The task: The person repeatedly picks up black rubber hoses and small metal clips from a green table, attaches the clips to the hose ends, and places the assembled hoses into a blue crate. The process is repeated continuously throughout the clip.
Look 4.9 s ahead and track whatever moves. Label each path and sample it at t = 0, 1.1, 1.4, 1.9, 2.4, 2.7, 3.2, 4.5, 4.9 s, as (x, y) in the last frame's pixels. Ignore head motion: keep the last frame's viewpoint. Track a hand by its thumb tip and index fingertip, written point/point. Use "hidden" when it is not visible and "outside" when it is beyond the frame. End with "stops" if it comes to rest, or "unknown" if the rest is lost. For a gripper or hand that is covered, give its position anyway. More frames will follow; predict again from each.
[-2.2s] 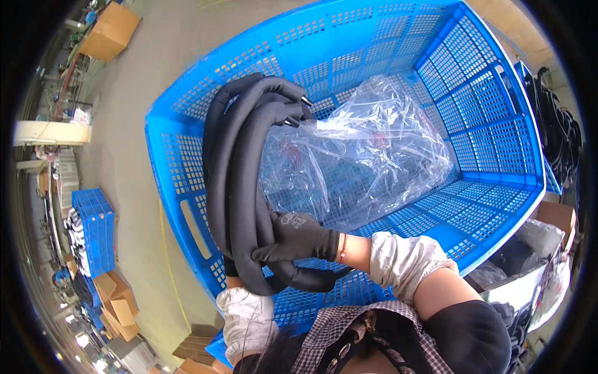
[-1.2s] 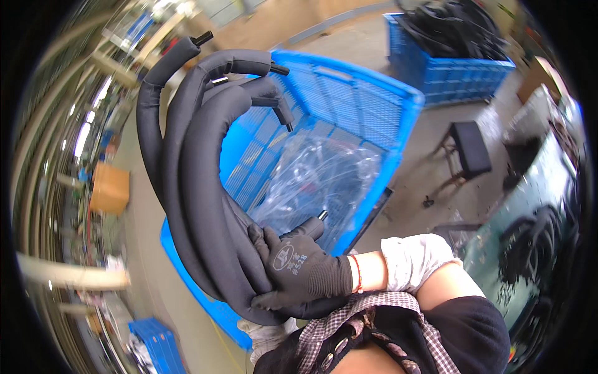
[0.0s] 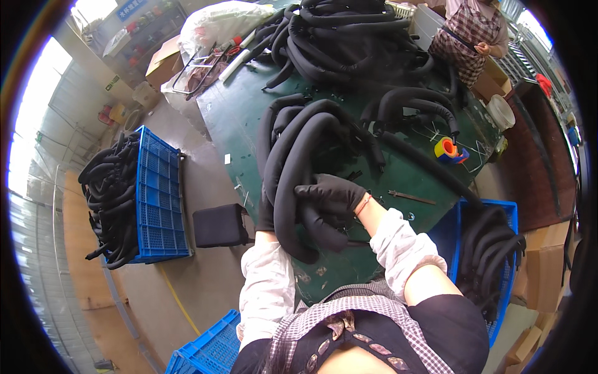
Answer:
bundle of black foam-covered hoses: (294, 164) (305, 173) stops
black foam-covered hose: hidden (229, 109) (162, 193) (272, 276) (277, 320) outside (358, 337) (336, 309) (335, 309)
flat metal strip tool: (412, 197) (412, 197) (412, 197) (412, 197) (412, 197) (412, 197) (412, 197) (405, 193) (372, 218)
left hand: (282, 181)/(279, 168) (254, 218)/(239, 204) (255, 284)/(246, 255) (346, 331)/(332, 316) (360, 364)/(322, 344) outside (366, 330)/(347, 333) (353, 315)/(343, 311) (354, 314)/(342, 310)
right hand: (298, 187)/(290, 187) (335, 162)/(335, 157) (372, 211)/(365, 208) (379, 303)/(360, 293) (396, 293)/(384, 288) (364, 312)/(350, 301) (346, 315)/(350, 319) (404, 189)/(407, 186) (371, 217)/(370, 211)

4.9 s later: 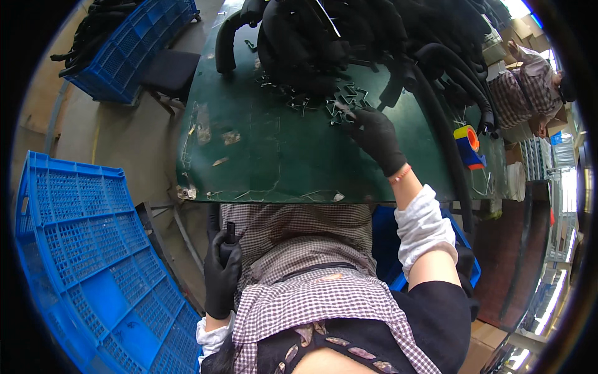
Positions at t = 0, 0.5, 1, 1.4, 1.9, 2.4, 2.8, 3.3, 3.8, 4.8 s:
black foam-covered hose: (216, 224) (211, 224) (210, 257) (205, 261) (211, 260) (214, 262) (214, 264) (212, 266) (215, 269) (206, 329)
flat metal strip tool: (353, 116) (352, 113) (257, 257) (258, 246) (263, 221) (254, 230) (248, 242) (280, 225) (279, 221) (239, 221)
small metal clip: hidden hidden (248, 258) (250, 249) (252, 236) (259, 249) (258, 252) (256, 257) (261, 260) hidden
left hand: (237, 251)/(225, 233) (235, 252)/(235, 238) (254, 269)/(248, 252) (253, 262)/(246, 252) (259, 268)/(237, 248) (261, 268)/(246, 253) (264, 277)/(252, 261) (263, 274)/(244, 258) (264, 275)/(252, 259) (122, 372)/(116, 361)
right hand: (348, 124)/(352, 118) (349, 126)/(351, 119) (255, 265)/(251, 254) (249, 260)/(260, 254) (253, 251)/(251, 241) (265, 262)/(263, 254) (259, 263)/(264, 262) (279, 239)/(275, 233) (278, 246)/(270, 244) (235, 238)/(232, 228)

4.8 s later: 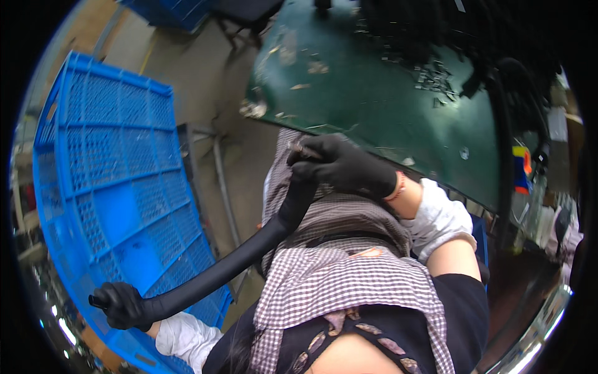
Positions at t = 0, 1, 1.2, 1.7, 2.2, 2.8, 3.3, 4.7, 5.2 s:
black foam-covered hose: (229, 266) (266, 164) (262, 169) (267, 170) (252, 190) (250, 195) (250, 195) (253, 201) (256, 203)
flat metal strip tool: (308, 151) (425, 101) (439, 96) (431, 94) (302, 204) (302, 186) (302, 195) (311, 188) (356, 172)
small metal clip: hidden hidden hidden hidden (291, 210) (290, 192) hidden (301, 208) (307, 208)
left hand: (112, 298)/(110, 285) (265, 204)/(258, 178) (269, 205)/(271, 187) (276, 210)/(277, 193) (293, 215)/(289, 199) (296, 210)/(294, 198) (298, 214)/(295, 194) (302, 226)/(291, 206) (307, 228)/(298, 211)
right hand: (296, 170)/(293, 159) (432, 104)/(437, 108) (431, 100)/(438, 96) (430, 100)/(433, 102) (300, 211)/(304, 209) (293, 200)/(304, 195) (294, 213)/(299, 209) (320, 194)/(321, 191) (338, 196)/(339, 193)

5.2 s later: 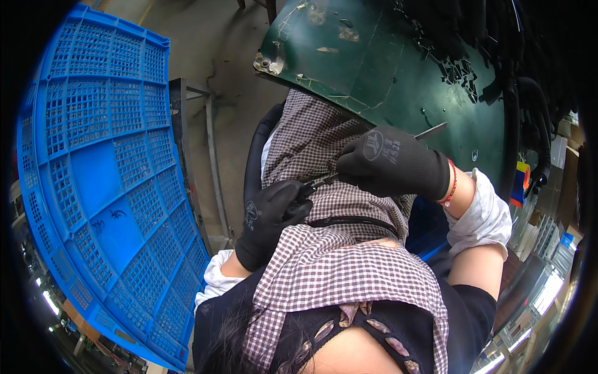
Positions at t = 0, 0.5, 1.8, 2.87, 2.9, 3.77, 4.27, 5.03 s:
black foam-covered hose: (253, 173) (255, 156) (485, 230) (403, 309) (405, 309) hidden hidden hidden
flat metal strip tool: (376, 154) (424, 120) (480, 269) hidden hidden (486, 210) (426, 192) (266, 154)
left hand: (308, 207)/(300, 187) (258, 190)/(248, 175) (532, 74)/(504, 16) (422, 122)/(428, 109) (428, 109)/(433, 98) unknown
right hand: (351, 177)/(353, 174) (388, 146)/(393, 132) (478, 250)/(489, 246) (420, 335)/(416, 337) (424, 334)/(419, 337) (481, 213)/(483, 208) (365, 195)/(363, 79) (272, 168)/(268, 157)

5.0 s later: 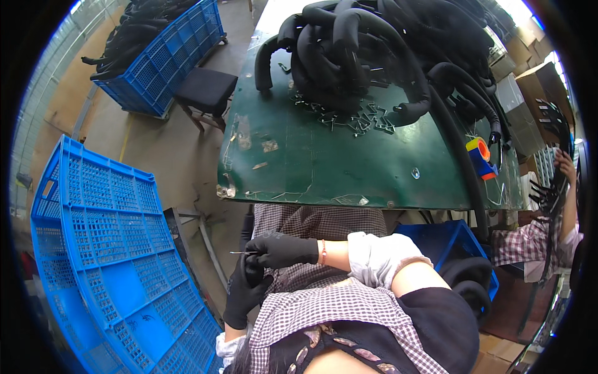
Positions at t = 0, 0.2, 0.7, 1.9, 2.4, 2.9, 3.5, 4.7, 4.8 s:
black foam-covered hose: (249, 234) (246, 229) (247, 230) (242, 259) (244, 262) (247, 267) (247, 265) (223, 290) (208, 309)
flat metal strip tool: (248, 252) (321, 170) (368, 128) (281, 254) (294, 229) (284, 245) (287, 256) (304, 204) (294, 209)
small metal clip: hidden hidden hidden hidden (286, 241) (291, 258) (292, 264) (195, 302) (159, 343)
left hand: (269, 277)/(248, 254) (265, 269)/(244, 247) (263, 267)/(257, 247) (283, 268)/(279, 255) (295, 271)/(274, 248) (299, 279)/(287, 262) (298, 279)/(283, 263) (211, 313)/(189, 292) (180, 353)/(155, 330)
right hand: (254, 260)/(250, 254) (322, 174)/(320, 166) (368, 127)/(371, 126) (282, 276)/(283, 267) (288, 256)/(295, 246) (298, 267)/(301, 262) (291, 269)/(295, 268) (307, 227)/(301, 207) (294, 229)/(286, 205)

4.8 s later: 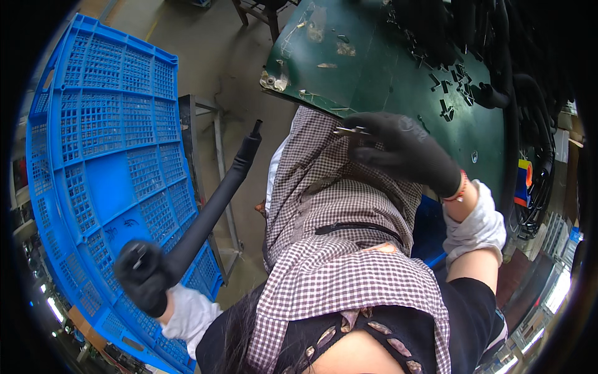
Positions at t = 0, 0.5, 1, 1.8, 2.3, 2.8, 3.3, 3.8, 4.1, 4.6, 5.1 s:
black foam-covered hose: (204, 223) (243, 249) (276, 150) (286, 145) (273, 160) (261, 170) (261, 174) stops
flat metal strip tool: (360, 132) (357, 139) (360, 137) (456, 110) (433, 127) (331, 182) (332, 180) (346, 178) (337, 183) (331, 180) (337, 184)
small metal clip: hidden hidden hidden hidden (453, 128) (316, 184) (316, 184) (316, 184) (324, 182) (325, 191) (326, 190)
left hand: (160, 278)/(135, 248) (129, 211)/(120, 199) (284, 188)/(268, 154) (294, 189)/(301, 165) (304, 192)/(312, 178) (321, 191)/(312, 181) (312, 196)/(313, 178) (321, 195)/(315, 185) (323, 198)/(316, 181) (318, 200)/(318, 182) (321, 203)/(318, 184)
right hand: (353, 156)/(349, 123) (337, 159)/(341, 161) (358, 145)/(364, 130) (457, 112)/(458, 111) (430, 131)/(431, 128) (317, 194)/(320, 183) (314, 202)/(324, 190) (325, 195)/(336, 190) (323, 189)/(332, 187) (316, 204)/(323, 186) (318, 205)/(327, 192)

